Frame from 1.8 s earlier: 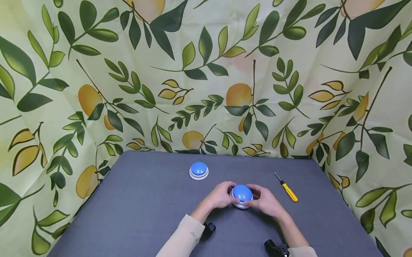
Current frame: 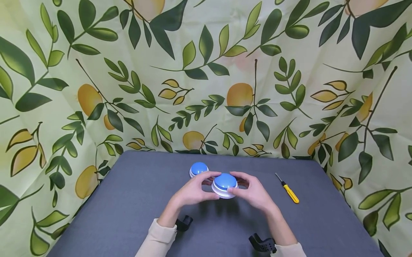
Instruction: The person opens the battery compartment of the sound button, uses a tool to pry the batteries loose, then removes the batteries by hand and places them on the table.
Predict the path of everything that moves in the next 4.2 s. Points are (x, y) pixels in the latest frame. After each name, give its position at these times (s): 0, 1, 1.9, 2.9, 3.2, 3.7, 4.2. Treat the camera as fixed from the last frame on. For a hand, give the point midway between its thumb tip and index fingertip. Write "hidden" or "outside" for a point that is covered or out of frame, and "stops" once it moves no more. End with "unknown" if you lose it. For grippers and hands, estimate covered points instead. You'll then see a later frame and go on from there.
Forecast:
blue and white sound button: (225, 185) (224, 175) (224, 176) (227, 180) (227, 180) stops
left hand: (223, 187) (221, 176) (219, 175) (220, 175) (225, 179) (229, 184) (229, 184)

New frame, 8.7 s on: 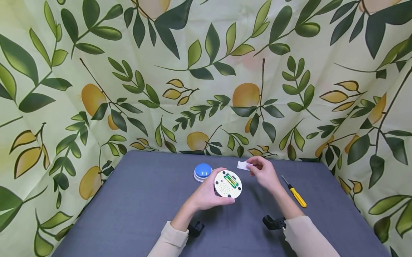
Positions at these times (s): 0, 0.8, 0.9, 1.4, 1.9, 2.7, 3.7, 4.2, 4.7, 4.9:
white battery cover: (244, 166) (244, 171) (244, 172) stops
right hand: (250, 165) (250, 170) (249, 171) (247, 173) (246, 173) (255, 174) (278, 188) (292, 192) (298, 194) (298, 196)

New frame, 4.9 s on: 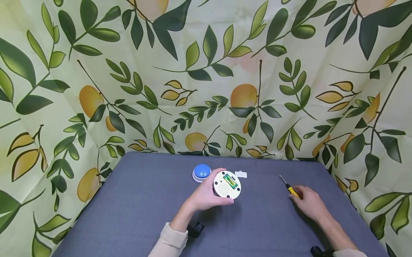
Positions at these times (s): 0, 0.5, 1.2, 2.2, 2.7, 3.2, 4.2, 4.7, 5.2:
yellow-handled screwdriver: (292, 191) (292, 191) (294, 188) (290, 186) (283, 184) (275, 182) (267, 176) (264, 179) (263, 181)
right hand: (296, 195) (299, 196) (301, 192) (294, 188) (285, 185) (277, 183) (268, 179) (266, 182) (266, 185)

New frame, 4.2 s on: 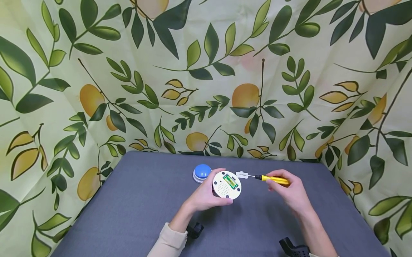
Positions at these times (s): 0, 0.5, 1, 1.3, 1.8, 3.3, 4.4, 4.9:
yellow-handled screwdriver: (268, 178) (265, 182) (264, 185) stops
right hand: (270, 180) (267, 184) (267, 187) stops

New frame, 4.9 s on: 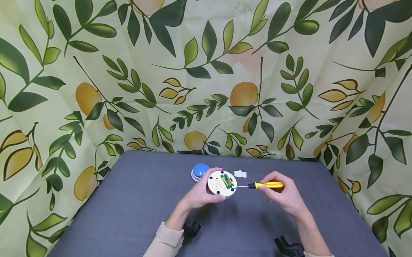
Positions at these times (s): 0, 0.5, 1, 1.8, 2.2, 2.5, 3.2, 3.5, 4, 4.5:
blue and white sound button: (222, 184) (222, 185) (224, 186) (224, 187) (225, 188) (225, 189) (226, 190) (227, 193) stops
yellow-handled screwdriver: (259, 186) (262, 183) (258, 177) (252, 175) (253, 176) (252, 177) stops
green and yellow battery: (225, 182) (226, 183) (227, 184) (228, 186) (228, 187) (229, 188) (229, 189) (231, 192) stops
left hand: (226, 185) (226, 185) (227, 186) (229, 188) (229, 189) (229, 190) (230, 191) (232, 194) stops
right hand: (265, 188) (268, 185) (263, 177) (256, 177) stops

